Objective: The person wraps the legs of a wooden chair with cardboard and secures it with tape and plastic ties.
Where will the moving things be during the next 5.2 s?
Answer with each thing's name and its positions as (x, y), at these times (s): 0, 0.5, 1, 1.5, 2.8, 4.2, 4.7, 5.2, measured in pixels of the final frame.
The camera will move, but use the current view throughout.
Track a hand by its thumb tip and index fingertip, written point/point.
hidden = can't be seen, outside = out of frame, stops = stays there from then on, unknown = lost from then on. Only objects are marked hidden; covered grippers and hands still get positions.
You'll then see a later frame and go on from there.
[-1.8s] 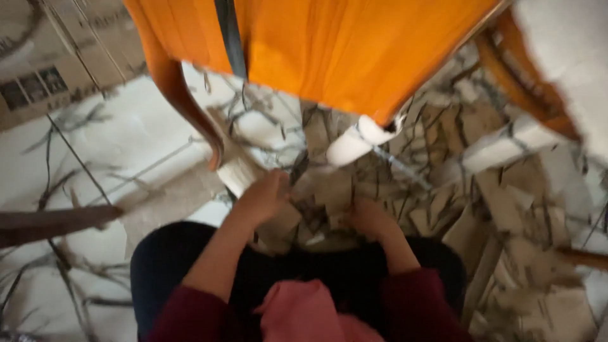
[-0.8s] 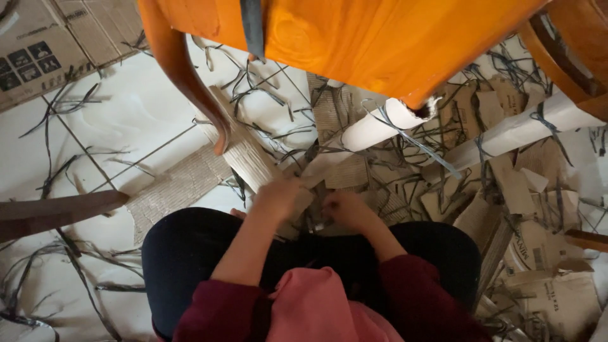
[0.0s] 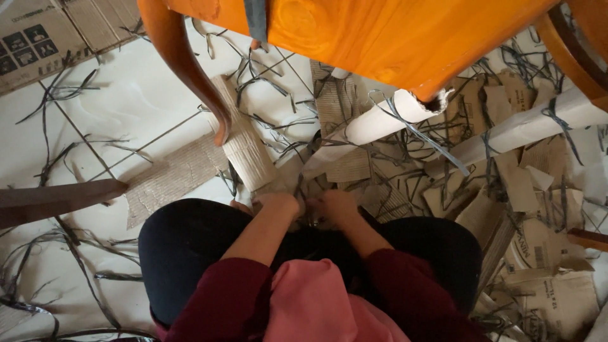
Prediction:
black plastic tie: (306, 204) (304, 193) (326, 184) (333, 189) (346, 183) (329, 139) (315, 141) (303, 152)
left hand: (289, 216)/(282, 209) (286, 193)/(292, 174) (313, 176)/(315, 187) (334, 188)/(335, 189) (310, 190)/(304, 190) (303, 128)/(308, 126) (281, 174)/(283, 178) (264, 180)/(266, 180)
right hand: (310, 200)/(327, 210) (322, 204)/(311, 198) (364, 190)/(350, 183) (332, 206)/(336, 182) (386, 186)/(382, 186) (357, 140)/(358, 143) (334, 172)/(335, 169) (310, 164)/(325, 171)

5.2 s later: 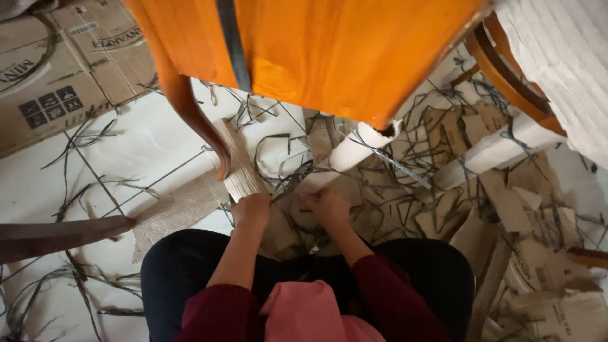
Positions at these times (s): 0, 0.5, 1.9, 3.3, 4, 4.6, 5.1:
black plastic tie: (296, 182) (302, 181) (313, 183) (315, 197) (314, 195) (310, 189) (311, 190)
left hand: (261, 210)/(263, 210) (285, 227)/(290, 228) (306, 216)/(308, 221) (311, 203)/(316, 198) (307, 194)/(305, 183) (310, 192)/(303, 179) (305, 191)/(299, 176)
right hand: (303, 193)/(319, 199) (310, 185)/(319, 200) (316, 216)/(332, 187) (324, 215)/(319, 196) (320, 204)/(320, 200) (321, 205)/(313, 199) (323, 208)/(316, 207)

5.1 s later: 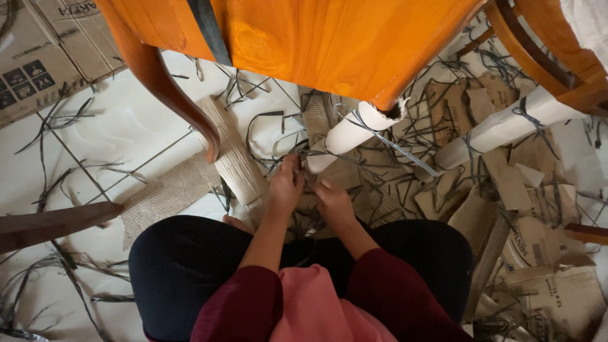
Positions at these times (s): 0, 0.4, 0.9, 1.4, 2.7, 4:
left hand: (300, 171)/(293, 155) (302, 177)/(298, 179) (287, 176)/(292, 174) (290, 173)/(295, 173) (306, 171)/(305, 169) (317, 177)/(311, 174)
right hand: (318, 188)/(312, 188) (315, 186)/(309, 182) (317, 187)/(315, 186) (306, 199)/(301, 194) (329, 175)/(328, 175) (321, 180)/(321, 184)

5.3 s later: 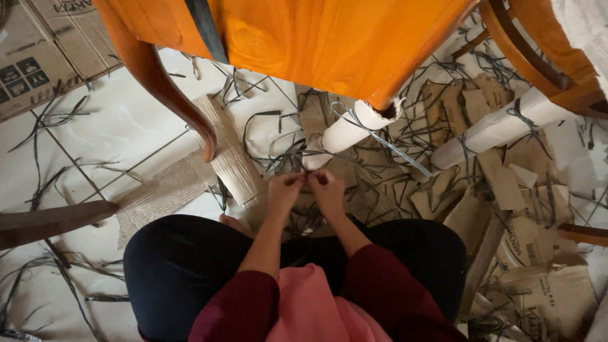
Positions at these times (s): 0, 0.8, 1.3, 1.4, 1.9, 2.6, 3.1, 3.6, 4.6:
left hand: (301, 177)/(302, 174) (306, 173)/(302, 174) (300, 176)/(301, 173) (300, 174)/(300, 172) (294, 172)/(296, 176) (296, 177)/(295, 177) (296, 174)/(296, 176) (289, 170)/(289, 179) (301, 184)/(304, 180)
right hand: (310, 176)/(312, 175) (314, 175)/(310, 171) (313, 171)/(311, 171) (312, 174)/(311, 175) (317, 176)/(319, 172) (316, 171)/(315, 168) (314, 177)/(314, 170) (322, 164)/(318, 164) (307, 170)/(306, 175)

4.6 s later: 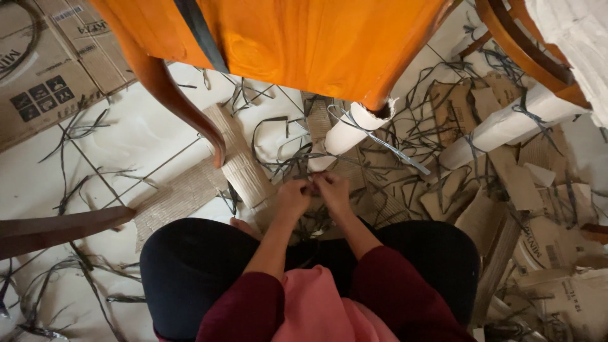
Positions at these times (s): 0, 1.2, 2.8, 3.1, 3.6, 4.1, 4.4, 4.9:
orange wooden chair: (290, 46) outside outside outside stops
black plastic tie: (311, 175) (340, 136) stops
corrugated cardboard strip: hidden (357, 162) (357, 162) (357, 162) (357, 162) (350, 157) (353, 158) (351, 219)
left hand: (308, 188)/(312, 184) (223, 139)/(219, 130) (246, 171)/(243, 169) (243, 172)/(241, 167) (307, 222)/(312, 203) (332, 193)/(327, 169) (333, 160)/(316, 147) (339, 213)/(335, 167)
right hand: (313, 175)/(312, 180) (311, 149)/(311, 166) (322, 145)/(324, 127) (325, 166)/(330, 144) (356, 185)/(359, 182) (360, 163)/(376, 154) (359, 169)/(359, 172) (376, 190)/(369, 178)

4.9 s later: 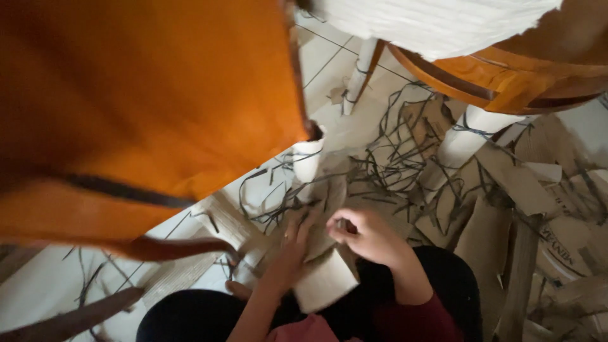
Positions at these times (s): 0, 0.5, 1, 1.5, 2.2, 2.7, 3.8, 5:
corrugated cardboard strip: (325, 266) (272, 231) (291, 222) (244, 275) (188, 265) (186, 264) (199, 264) (179, 238)
left hand: (323, 258)/(311, 213) (285, 247)/(285, 239) (295, 249)/(243, 209) (215, 278)/(219, 246) (131, 282)/(130, 271) (126, 303)/(135, 303) (162, 274)/(158, 264) (190, 246)/(151, 247)
right hand: (335, 236)/(331, 223) (297, 234)/(306, 205) (311, 228)/(320, 197) (276, 254)/(277, 251) (252, 250)/(244, 239) (259, 268)/(246, 259) (294, 248)/(303, 247) (239, 242)/(257, 218)

